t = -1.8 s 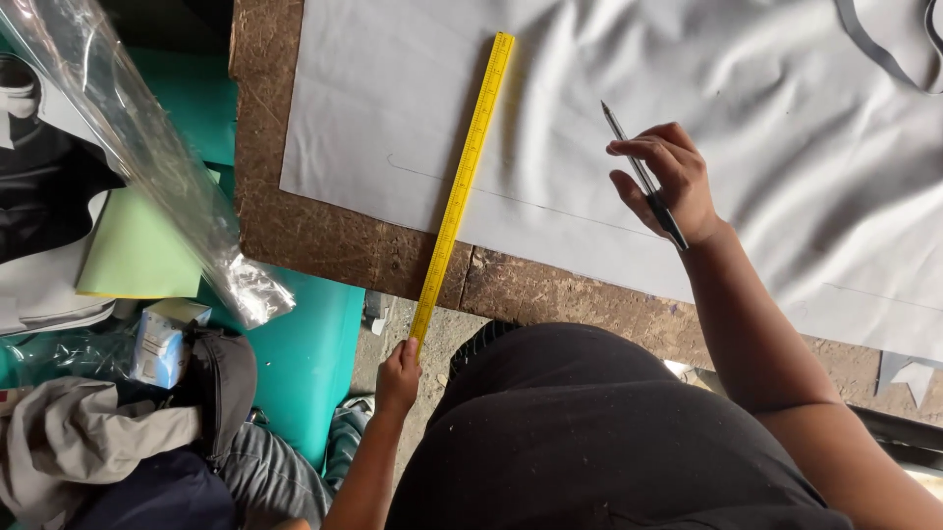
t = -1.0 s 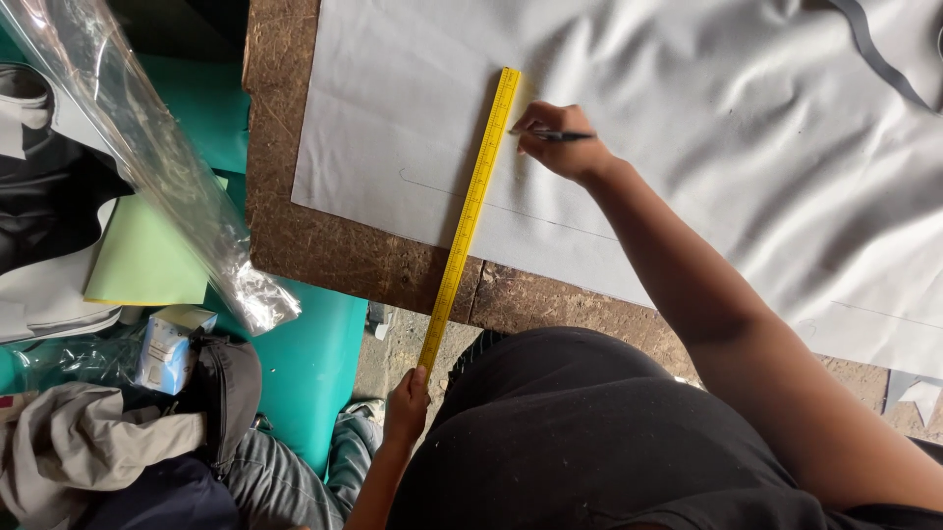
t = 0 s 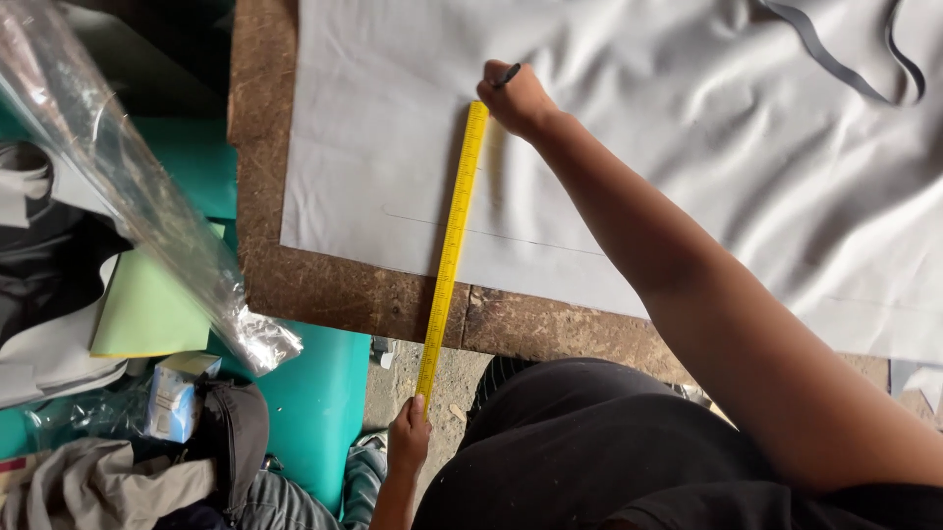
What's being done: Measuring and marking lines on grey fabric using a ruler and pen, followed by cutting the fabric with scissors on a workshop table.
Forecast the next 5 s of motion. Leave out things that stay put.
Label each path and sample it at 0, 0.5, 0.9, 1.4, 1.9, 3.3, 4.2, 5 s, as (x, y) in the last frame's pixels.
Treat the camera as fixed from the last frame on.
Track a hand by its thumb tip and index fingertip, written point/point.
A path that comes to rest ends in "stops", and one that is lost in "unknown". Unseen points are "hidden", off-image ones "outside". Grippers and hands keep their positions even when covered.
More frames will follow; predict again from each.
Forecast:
long yellow ruler: (451, 253) (582, 254) (692, 292) (699, 280) (693, 287) (697, 286) outside outside
black and silver pen: (505, 77) (868, 183) outside outside outside (857, 144) outside outside
left hand: (420, 397)/(430, 403) (530, 398)/(532, 416) (666, 434)/(667, 449) (699, 435)/(697, 440) (695, 437)/(690, 440) (677, 430)/(677, 443) outside outside
right hand: (494, 89)/(494, 98) (841, 147)/(836, 135) outside outside (911, 204)/(910, 189) (843, 147)/(833, 153) outside outside

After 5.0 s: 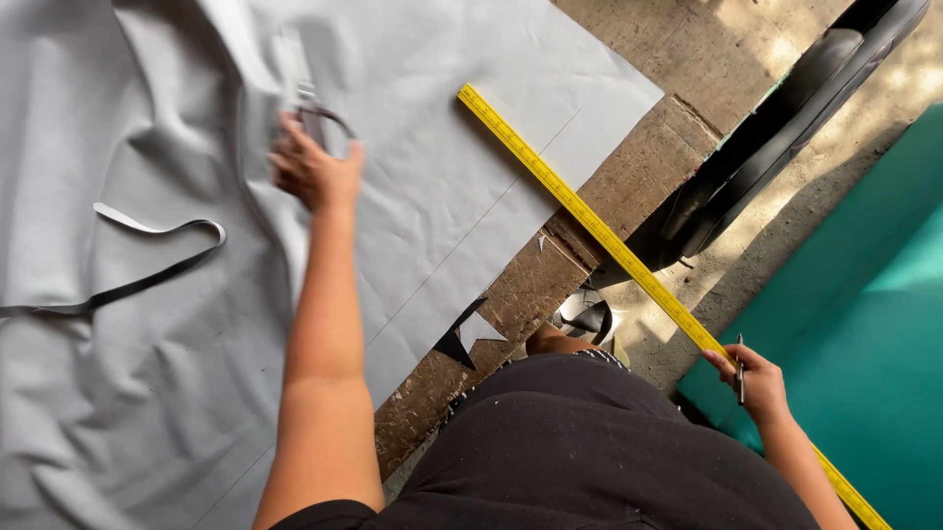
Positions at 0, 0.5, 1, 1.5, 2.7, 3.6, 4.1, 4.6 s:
long yellow ruler: (663, 299) (656, 288) (624, 261) (566, 222) (621, 282) (218, 475) (201, 465) (196, 467)
black and silver pen: (740, 371) (732, 353) (726, 239) (530, 114) (702, 328) (277, 451) (320, 367) (90, 518)
maroon-handled scissors: (306, 103) (274, 136) stops
left hand: (360, 147)/(286, 114) (511, 163)/(477, 117) (518, 168)/(468, 119) (513, 171)/(458, 127) (492, 202)/(451, 172) outside outside outside
right hand: (706, 356)/(711, 360) (698, 340)/(704, 344) (696, 208)/(687, 201) (495, 126)/(495, 123) (674, 327)/(688, 303) (265, 424)/(243, 420) (303, 361)/(301, 349) outside/(64, 528)

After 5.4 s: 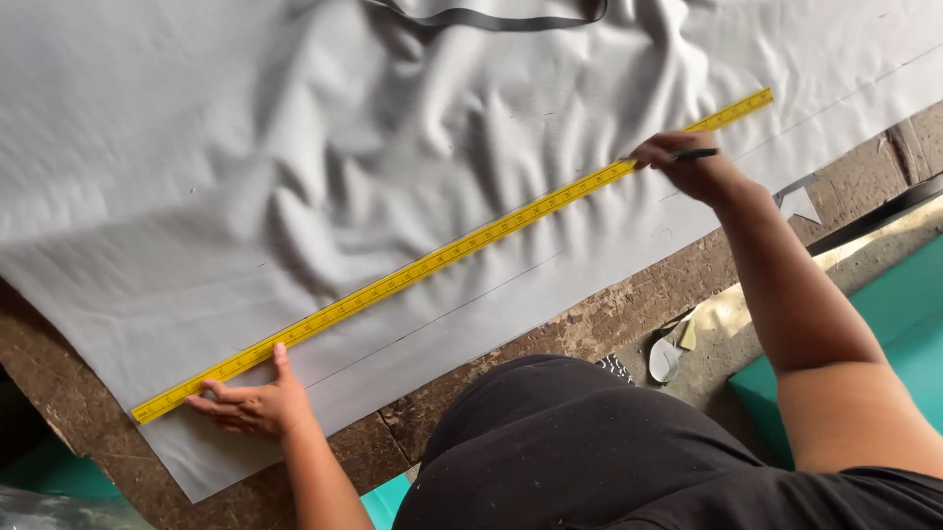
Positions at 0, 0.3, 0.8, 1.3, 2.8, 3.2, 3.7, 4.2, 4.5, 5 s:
long yellow ruler: (471, 241) (488, 218) (468, 182) (444, 186) (721, 134) (761, 93) (755, 103) (761, 99) (761, 100) (784, 85)
black and silver pen: (678, 156) (650, 169) (638, 123) (357, 204) (910, 70) (942, 30) outside (673, 123) (741, 108) outside
left hand: (280, 344)/(200, 384) (273, 313)/(189, 346) (255, 291)/(170, 333) (259, 281)/(181, 320) (567, 210)/(510, 235) (596, 181)/(532, 212) (586, 185)/(536, 212) (606, 176)/(548, 208) (600, 181)/(547, 209) (604, 170)/(549, 198)
right hand: (639, 153)/(629, 157) (628, 155)/(642, 131) (605, 117)/(619, 90) (339, 210)/(325, 198) (879, 75)/(902, 54) (915, 39)/(932, 19) (930, 25)/outside (666, 127)/(653, 135) (733, 116)/(724, 119) outside

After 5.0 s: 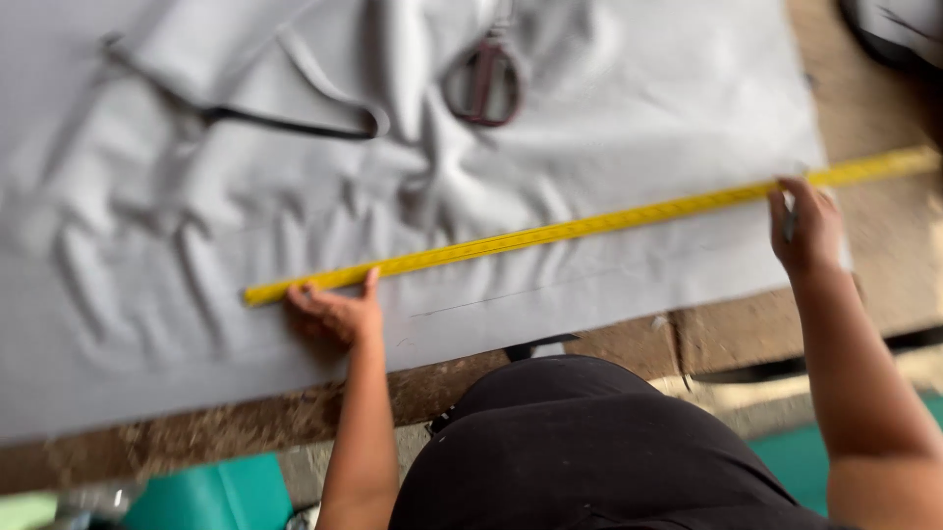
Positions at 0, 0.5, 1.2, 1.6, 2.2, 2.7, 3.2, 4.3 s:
long yellow ruler: (589, 225) (573, 186) (583, 174) (586, 170) (566, 181) (588, 21) (845, 114) (845, 114)
black and silver pen: (788, 215) (762, 175) (753, 167) (443, 173) (796, 132) (691, 42) hidden hidden
maroon-handled scissors: (491, 52) (491, 52) (491, 52) (491, 52) (491, 52) (491, 52) (509, 49) (941, 316)
left hand: (372, 267)/(301, 283) (361, 221)/(290, 238) (365, 229)/(293, 240) (367, 220)/(297, 234) (363, 220)/(296, 237) (341, 223)/(282, 234) (346, 219)/(290, 229) (794, 338)/(799, 353)
right hand: (774, 186)/(777, 173) (738, 158)/(747, 137) (714, 142)/(727, 129) (429, 175)/(419, 172) (747, 132)/(743, 131) (677, 14)/(679, 17) (476, 100)/(492, 71) (903, 327)/(895, 314)

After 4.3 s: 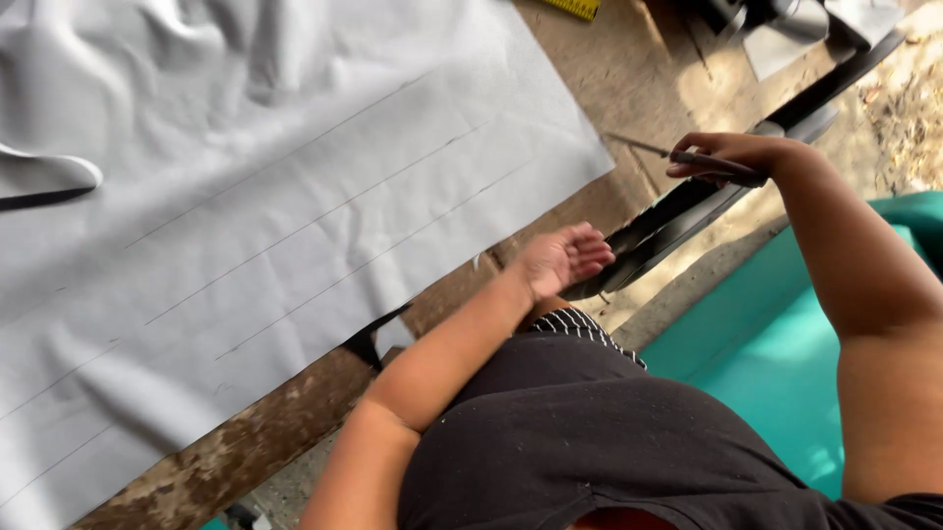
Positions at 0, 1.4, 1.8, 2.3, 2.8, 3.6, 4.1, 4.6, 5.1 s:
maroon-handled scissors: (685, 158) (615, 118) (586, 140) (567, 172) (529, 211) (464, 256) (449, 249) (435, 267) (409, 287)
large grey fabric sheet: (221, 191) (317, 212) (311, 234) (307, 258) (301, 281) (289, 294) (254, 299) (231, 318) (230, 329)
left hand: (585, 227)/(596, 238) (628, 174)/(621, 176) (644, 173)/(640, 179) (667, 182)/(661, 190) (694, 211)/(681, 214) (653, 258)/(631, 241) (472, 318)/(458, 303) (390, 304)/(383, 305) (402, 303)/(393, 303)
right hand: (668, 179)/(668, 171) (627, 139)/(613, 135) (596, 164)/(584, 157) (576, 207)/(560, 185) (528, 244)/(515, 220) (459, 296)/(453, 263) (445, 286)/(454, 274) (423, 309)/(422, 270) (403, 331)/(391, 285)

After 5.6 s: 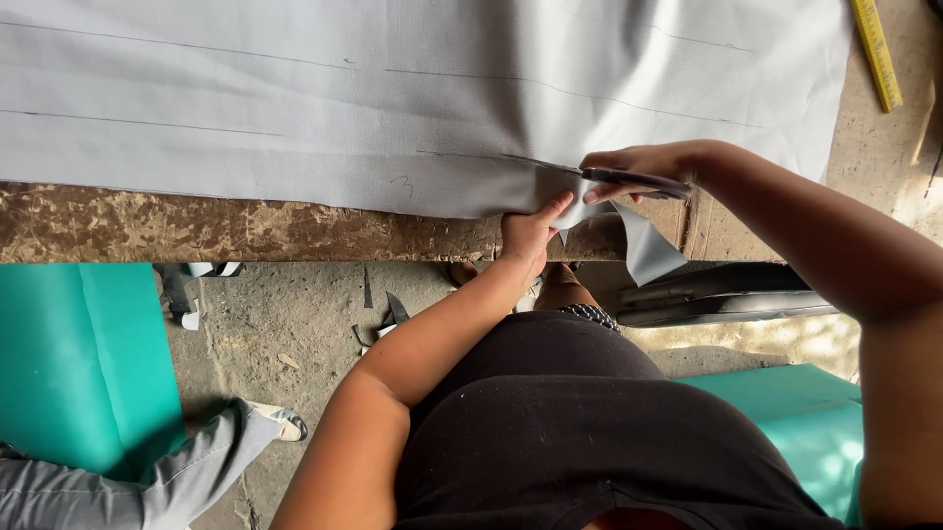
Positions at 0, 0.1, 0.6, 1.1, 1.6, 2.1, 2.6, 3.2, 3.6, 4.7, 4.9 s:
maroon-handled scissors: (597, 174) (587, 175) (526, 174) (474, 169) (452, 163) (431, 160) (395, 155) (321, 155) (262, 152) (172, 142) (169, 146)
large grey fabric sheet: (420, 88) (417, 90) (416, 92) (377, 90) (343, 69) (350, 69) (309, 63) (295, 66) (264, 66) (89, 22) (100, 24)
left hand: (575, 196)/(551, 190) (577, 194)/(552, 188) (575, 203)/(550, 198) (543, 213)/(531, 211) (392, 202)/(388, 200) (405, 218)/(400, 209) (393, 214)/(389, 203) (391, 226)/(393, 226) (382, 227)/(384, 233) (165, 246)/(182, 194) (177, 248)/(192, 197)
right hand: (586, 196)/(575, 161) (575, 197)/(563, 160) (518, 199)/(516, 178) (464, 192)/(472, 180) (434, 185)/(443, 161) (404, 183)/(422, 158) (373, 185)/(392, 156) (302, 188)/(328, 166) (233, 185)/(272, 159) (130, 168)/(190, 140) (127, 172)/(185, 143)

